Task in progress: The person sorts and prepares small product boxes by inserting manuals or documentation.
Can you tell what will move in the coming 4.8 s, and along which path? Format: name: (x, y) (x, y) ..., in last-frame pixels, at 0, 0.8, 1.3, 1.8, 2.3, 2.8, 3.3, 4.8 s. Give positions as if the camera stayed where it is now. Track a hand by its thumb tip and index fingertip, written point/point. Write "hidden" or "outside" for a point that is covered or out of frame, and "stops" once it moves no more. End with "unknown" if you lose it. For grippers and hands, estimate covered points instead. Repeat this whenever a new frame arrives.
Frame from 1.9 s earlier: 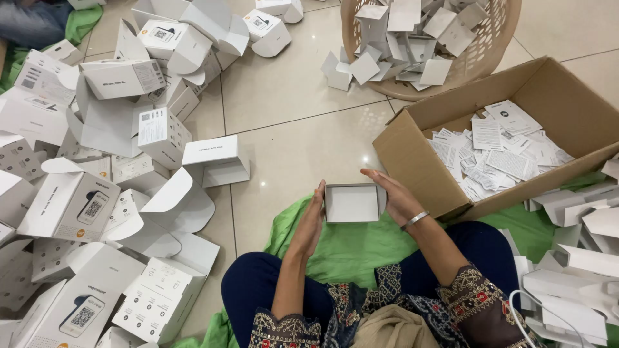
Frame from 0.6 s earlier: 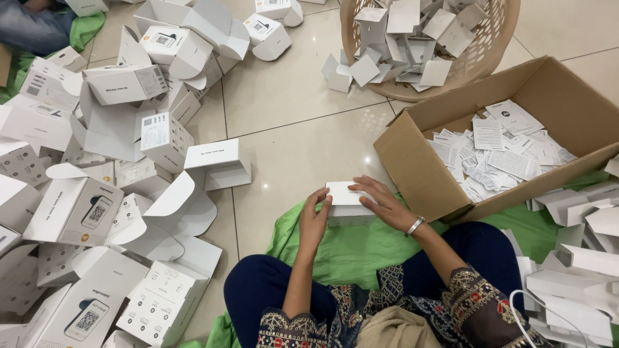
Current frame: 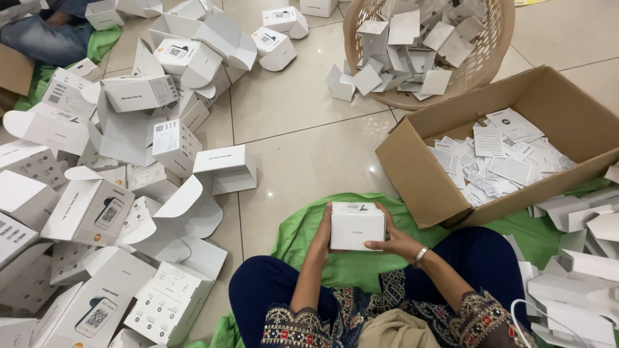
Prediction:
white printed product box: (357, 226) (323, 218) (309, 12) stops
white printed product box: (223, 171) (223, 171) (223, 171) (219, 167) (237, 150) (329, 217) (323, 229) (323, 229)
printed instruction sheet: hidden hidden hidden hidden hidden hidden (464, 157) (479, 131)
left hand: (328, 203)/(339, 211) (310, 195)/(291, 184) (317, 200)/(303, 191) (237, 164)/(233, 134) (286, 157)/(288, 147) (371, 242)/(368, 235) (463, 143)/(466, 137) (471, 142)/(461, 140)
right hand: (367, 240)/(376, 203) (328, 193)/(327, 202) (293, 132)/(300, 119) (326, 232)/(302, 186) (321, 224)/(305, 191) (414, 162)/(410, 150) (464, 161)/(467, 154) (488, 137)/(476, 148)

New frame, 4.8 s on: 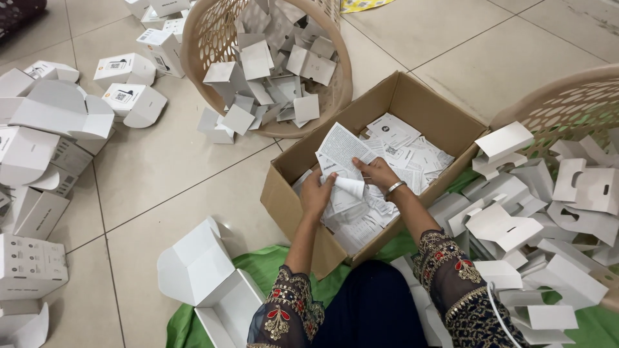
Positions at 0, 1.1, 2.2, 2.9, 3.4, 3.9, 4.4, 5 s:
white printed product box: (227, 300) (227, 300) (227, 300) (227, 300) (240, 312) (246, 317) stops
white manual card with logo and QR code: hidden (367, 143) (345, 196) (258, 259) (240, 332) (253, 334) stops
printed instruction sheet: (343, 158) (331, 184) hidden hidden hidden hidden hidden hidden
folded white cardboard insert: hidden hidden hidden hidden hidden hidden (496, 275) (424, 265)
left hand: (336, 174)/(330, 170) (319, 167)/(315, 168) (338, 179)/(331, 175) (244, 250)/(251, 243) (225, 313)/(214, 304) (258, 272)/(247, 255) (431, 262)/(428, 242) (409, 265)/(396, 240)
right hand: (353, 162)/(349, 172) (374, 148)/(379, 128) (368, 201)/(365, 194) (319, 196)/(326, 186) (251, 317)/(249, 302) (229, 216)/(224, 213) (479, 278)/(463, 250) (438, 265)/(423, 233)

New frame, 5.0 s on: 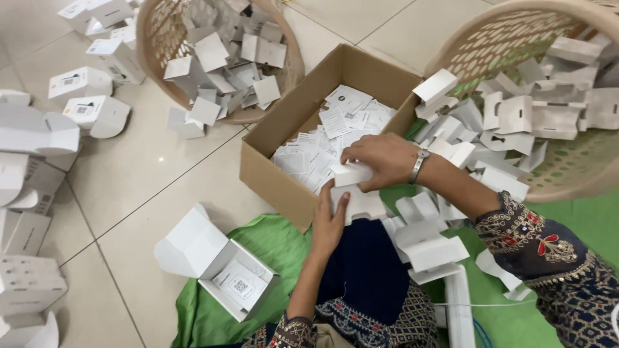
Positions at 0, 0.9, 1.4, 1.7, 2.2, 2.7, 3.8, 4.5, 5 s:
white printed product box: (230, 274) (230, 274) (230, 274) (230, 274) (230, 274) (230, 274) (223, 279) (215, 287) (202, 275)
folded white cardboard insert: (356, 191) (277, 227) (240, 248) (208, 266) (196, 275) (197, 278) (213, 285) (221, 272) (205, 275)
folded white cardboard insert: (364, 207) (292, 236) (275, 256) stops
left hand: (346, 195)/(334, 179) (264, 247)/(266, 243) (196, 265)/(220, 249) (148, 292)/(184, 257) (174, 273)/(178, 259) (176, 273)/(179, 264) (175, 275)/(184, 274) (184, 273)/(167, 276) (223, 197)/(201, 186)
right hand: (364, 186)/(349, 164) (260, 230)/(243, 213) (232, 235)/(232, 220) (204, 254)/(209, 238) (195, 306)/(189, 254) (201, 296)/(191, 262) (210, 298)/(199, 286) (225, 298)/(224, 293) (193, 150)/(185, 143)

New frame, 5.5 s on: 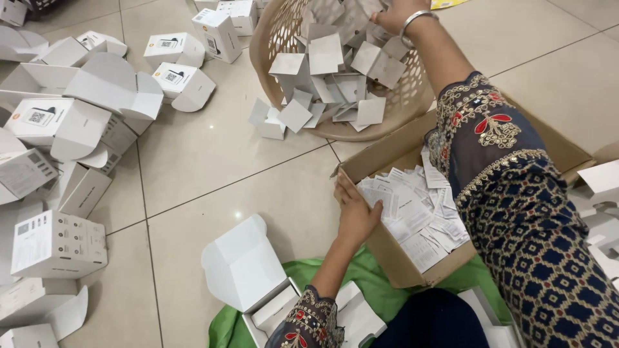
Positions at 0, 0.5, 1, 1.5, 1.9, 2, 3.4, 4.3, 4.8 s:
beige perforated plastic basket: (343, 60) (335, 64) (317, 74) (315, 86) (333, 65) (335, 62) (340, 113) stops
small white cardboard insert with hole: hidden hidden hidden hidden hidden hidden (291, 228) (286, 310) (284, 306)
left hand: (381, 203)/(335, 176) (385, 204)/(341, 176) (385, 206)/(341, 175) (329, 195)/(321, 190) (325, 195)/(307, 178) (329, 199)/(308, 178) (267, 231)/(285, 221) (218, 294)/(247, 288) (275, 308)/(262, 293)
right hand: (372, 11)/(387, 0) (376, 14)/(388, 2) (369, 123)/(379, 106) (371, 152)/(379, 135) (370, 81)/(380, 63) (376, 52)/(386, 35) (328, 258)/(353, 218) (301, 302)/(291, 303) (312, 304)/(318, 281)

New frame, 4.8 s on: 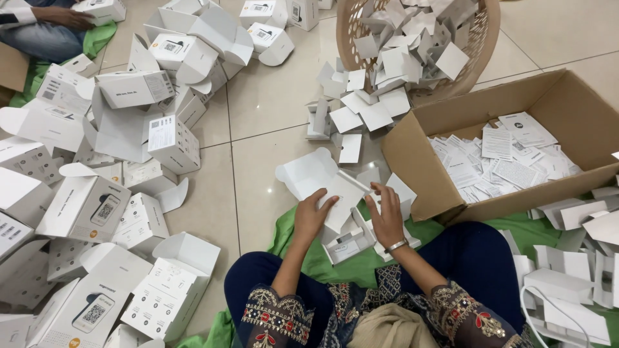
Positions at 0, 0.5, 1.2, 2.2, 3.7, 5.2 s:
small white cardboard insert with hole: (343, 200) (347, 213) (341, 224) (343, 225) (336, 219) (337, 229)
left hand: (337, 199)/(325, 192) (336, 196)/(332, 195) (312, 185)/(315, 183) (305, 186)/(318, 190) (298, 200)/(310, 200) (289, 196)/(297, 194)
right hand: (367, 197)/(372, 185) (364, 209)/(355, 190) (360, 210)/(354, 201) (362, 210)/(356, 199) (346, 235)/(344, 199) (373, 226)/(368, 216)

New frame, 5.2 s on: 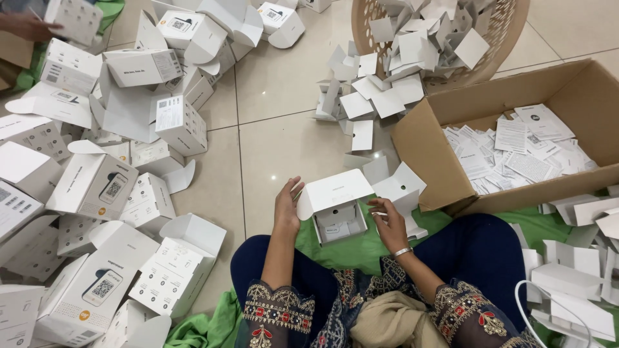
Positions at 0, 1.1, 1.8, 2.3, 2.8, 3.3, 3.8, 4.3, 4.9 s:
white printed product box: (338, 213) (341, 218) (345, 210) (345, 179) (347, 179) (346, 176) (344, 187) (342, 191) (304, 181)
left hand: (291, 180)/(299, 178) (317, 203)/(304, 195) (339, 219)/(309, 194) (309, 171)/(317, 169) (312, 173)/(319, 171) (315, 176)/(319, 175) (316, 184)/(315, 188) (340, 216)/(324, 185) (315, 160)/(311, 153)
right hand: (375, 214)/(370, 203) (382, 205)/(374, 199) (363, 203)/(366, 197) (378, 163)/(362, 165) (379, 163)/(362, 165) (377, 175)/(371, 163) (372, 198)/(368, 188) (359, 189)/(363, 189) (320, 147)/(319, 153)

